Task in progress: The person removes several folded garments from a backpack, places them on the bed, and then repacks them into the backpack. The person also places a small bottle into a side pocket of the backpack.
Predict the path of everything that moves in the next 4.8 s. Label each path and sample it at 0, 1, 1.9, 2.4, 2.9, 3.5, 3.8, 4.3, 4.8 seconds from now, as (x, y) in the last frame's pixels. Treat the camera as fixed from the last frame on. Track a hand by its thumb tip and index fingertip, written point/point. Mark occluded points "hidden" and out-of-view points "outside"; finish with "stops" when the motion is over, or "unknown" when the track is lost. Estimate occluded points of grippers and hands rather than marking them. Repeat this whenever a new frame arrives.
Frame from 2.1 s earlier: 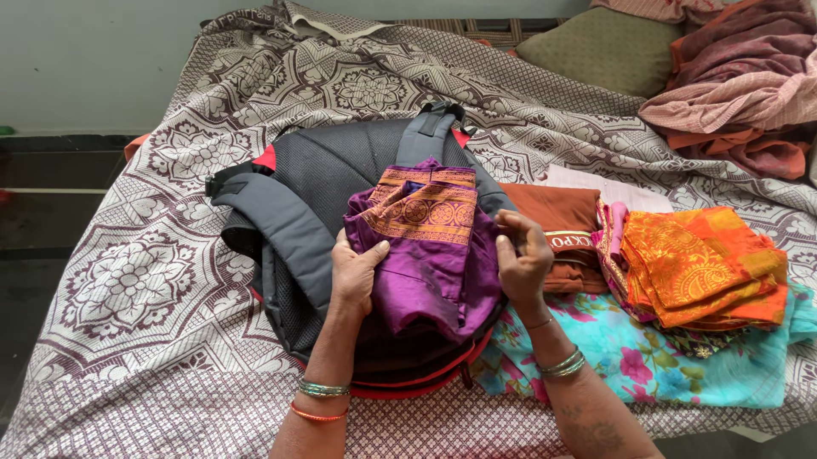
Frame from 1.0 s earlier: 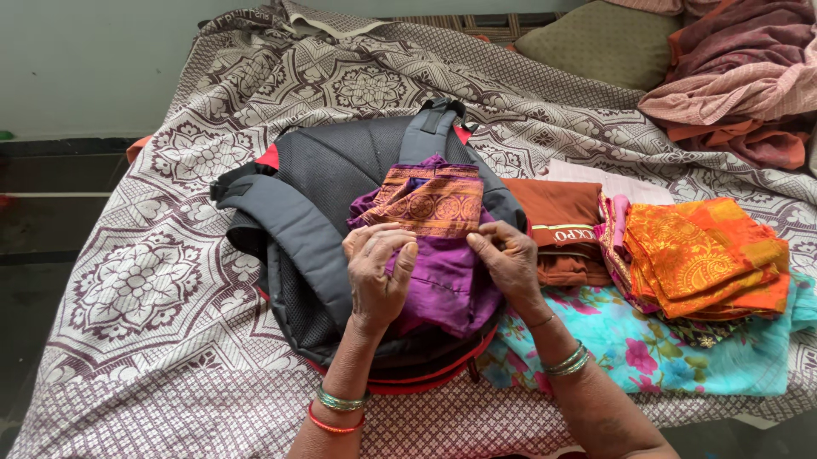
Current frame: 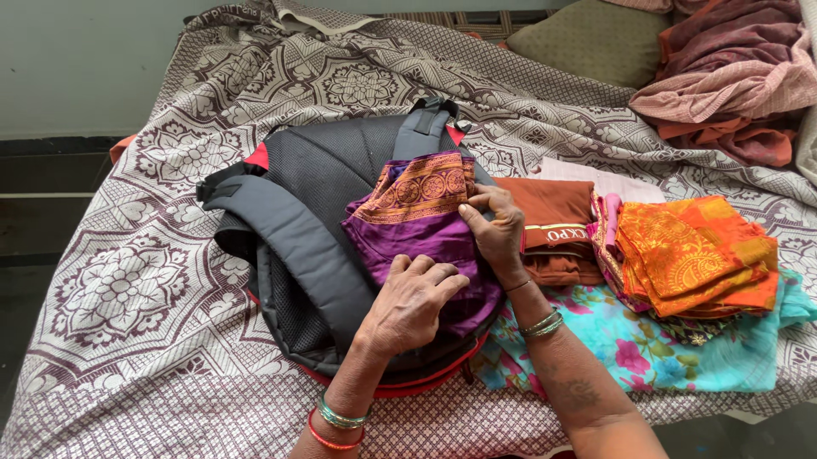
purple blouse with gold border: (424, 235) (430, 252) (427, 252) (430, 250) (430, 251) stops
left hand: (435, 305)/(464, 278) (440, 361)/(449, 318) (396, 252)/(369, 213) (391, 246)/(398, 222) (412, 246)/(414, 228) (404, 244)/(409, 222) (406, 249)/(421, 226) (426, 249)/(412, 215) (401, 234)/(397, 226)
right hand: (463, 207)/(471, 204) (464, 231)/(472, 194) (408, 262)/(419, 215) (450, 230)/(460, 186) (449, 230)/(443, 205) (443, 233)/(438, 223) (435, 244)/(435, 228) (443, 234)/(454, 224) (445, 248)/(440, 229)

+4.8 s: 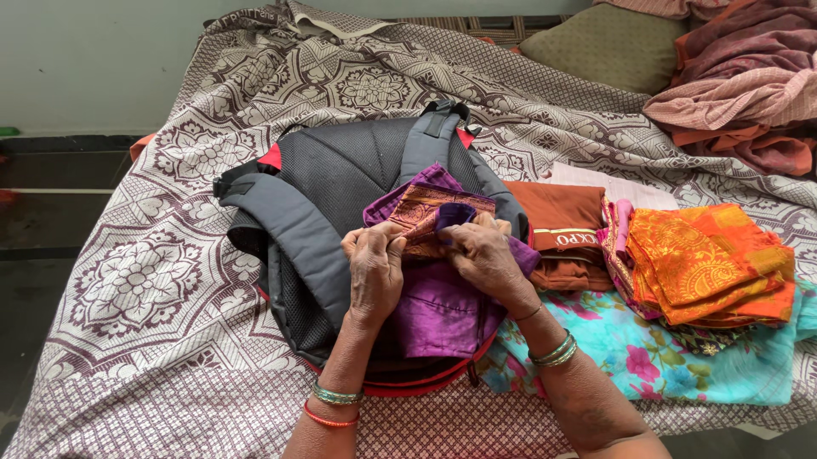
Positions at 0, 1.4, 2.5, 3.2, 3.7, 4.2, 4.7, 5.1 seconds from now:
left hand: (403, 237)/(399, 229) (412, 252)/(441, 230) (391, 197)/(394, 185) (390, 220)/(376, 202) (402, 217)/(391, 217) (400, 209)/(393, 212) (387, 202)/(387, 211) (412, 253)/(418, 230)
right hand: (446, 252)/(441, 233) (482, 237)/(475, 185) (468, 232)/(459, 216) (470, 224)/(479, 228) (465, 230)/(480, 228) (475, 222)/(484, 207) (424, 257)/(409, 226) (436, 253)/(426, 208)

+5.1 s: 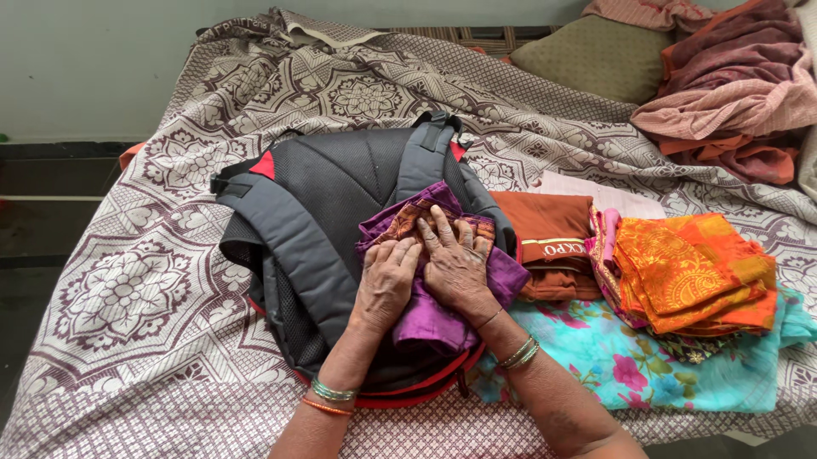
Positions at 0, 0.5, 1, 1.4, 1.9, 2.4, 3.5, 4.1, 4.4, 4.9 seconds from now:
purple blouse with gold border: (438, 266) (433, 267) (438, 265) (435, 265) (435, 269) (430, 272) (429, 269) (450, 265) (472, 229) (757, 233)
left hand: (410, 263)/(415, 241) (414, 271)/(417, 235) (406, 274)/(397, 231) (384, 252)/(360, 214) (430, 287)/(395, 234) (401, 261)/(361, 219) (394, 251)/(391, 231) (360, 259)/(435, 256) (376, 253)/(407, 249) (434, 407)/(465, 334)
right hand: (434, 263)/(423, 219) (429, 249)/(443, 208) (413, 266)/(427, 220) (414, 264)/(433, 217) (421, 261)/(442, 219) (427, 253)/(449, 215) (422, 279)/(429, 238) (447, 275)/(434, 226) (490, 243)/(484, 227) (755, 268)/(790, 214)

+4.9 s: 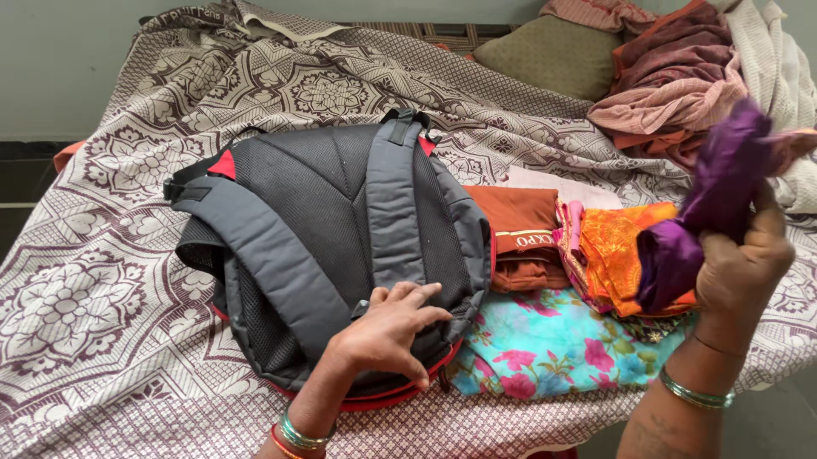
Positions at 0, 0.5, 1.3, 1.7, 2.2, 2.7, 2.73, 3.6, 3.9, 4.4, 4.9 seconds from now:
purple blouse with gold border: (710, 204) (651, 249) (654, 230) stops
grey and red backpack: (338, 258) (338, 258) (346, 272) (347, 264) (346, 257) (347, 252) (348, 252) (360, 251) stops
blue denim-coloured garment: hidden hidden hidden hidden (368, 289) (353, 292) (354, 292) (574, 304) (648, 184) (392, 231) (382, 220)
left hand: (421, 388)/(447, 316) (393, 391)/(436, 312) (411, 353)/(423, 311) (311, 341)/(287, 247) (287, 243)/(272, 217) (294, 239)/(283, 214) (294, 238)/(284, 214) (336, 269)/(319, 223) (343, 262)/(380, 241) (310, 233)/(371, 221) (321, 252)/(344, 230)
right hand: (708, 236)/(737, 185) (575, 240)/(589, 219) (458, 317)/(444, 304) (468, 157)/(471, 151) (446, 275)/(448, 280) (363, 335)/(344, 281) (365, 330)/(343, 281) (602, 251)/(562, 265) (665, 196)/(648, 179) (410, 284)/(392, 259) (459, 214)/(455, 209)

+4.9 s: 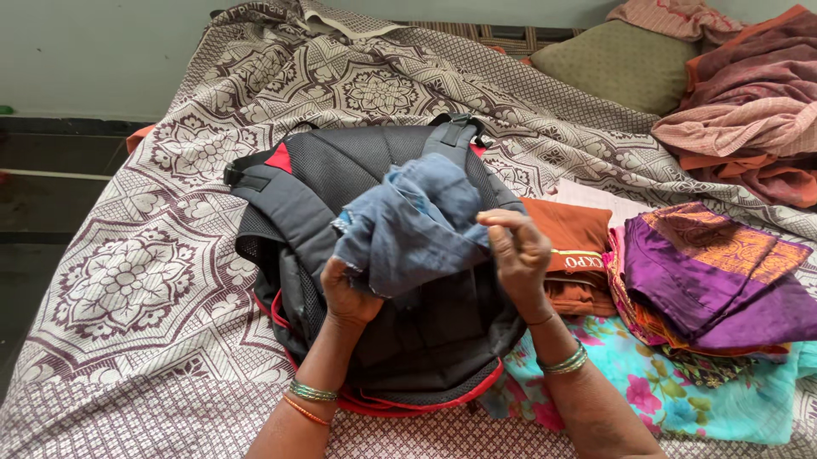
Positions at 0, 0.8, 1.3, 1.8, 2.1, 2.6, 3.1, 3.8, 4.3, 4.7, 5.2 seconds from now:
blue denim-coloured garment: (411, 227) (434, 223) (420, 237) (403, 234) (405, 234) (409, 238) (412, 241) (434, 240) (693, 252) (723, 279) (720, 297)
left hand: (345, 254)/(372, 233) (392, 264)/(394, 207) (392, 251)/(357, 209) (335, 242)/(311, 212) (343, 229)/(318, 212) (366, 240)/(330, 200) (375, 262)/(373, 212) (403, 257)/(392, 206) (614, 283)/(618, 219) (640, 338)/(655, 287) (540, 360)/(556, 335)
right hand: (494, 229)/(491, 222) (487, 221)/(452, 219) (457, 253)/(443, 230) (461, 244)/(443, 225) (477, 228)/(449, 220) (451, 247)/(447, 225) (455, 242)/(449, 225) (481, 243)/(480, 222) (753, 249)/(786, 215) (757, 268)/outside (646, 279)/(675, 250)

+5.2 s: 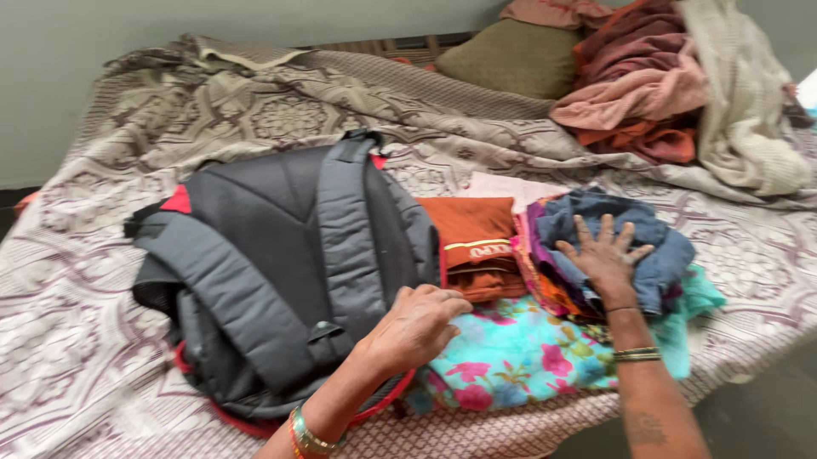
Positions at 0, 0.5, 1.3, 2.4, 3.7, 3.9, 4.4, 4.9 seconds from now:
blue denim-coloured garment: (615, 249) (597, 235) stops
pink and blue-checked clothes bundle: hidden hidden hidden hidden (428, 270) (533, 280) (540, 230) (291, 247)
left hand: (453, 337)/(468, 311) (377, 410)/(404, 317) (273, 327)/(236, 279) (253, 259)/(277, 228) (253, 267)/(263, 246) (274, 300)/(272, 291) (360, 287)/(372, 278) (252, 271)/(305, 241)
right hand: (556, 244)/(579, 213) (457, 324)/(433, 281) (386, 194)/(387, 166) (334, 194)/(325, 163) (470, 248)/(452, 225) (526, 230)/(513, 200) (491, 207)/(485, 172) (308, 237)/(307, 196)

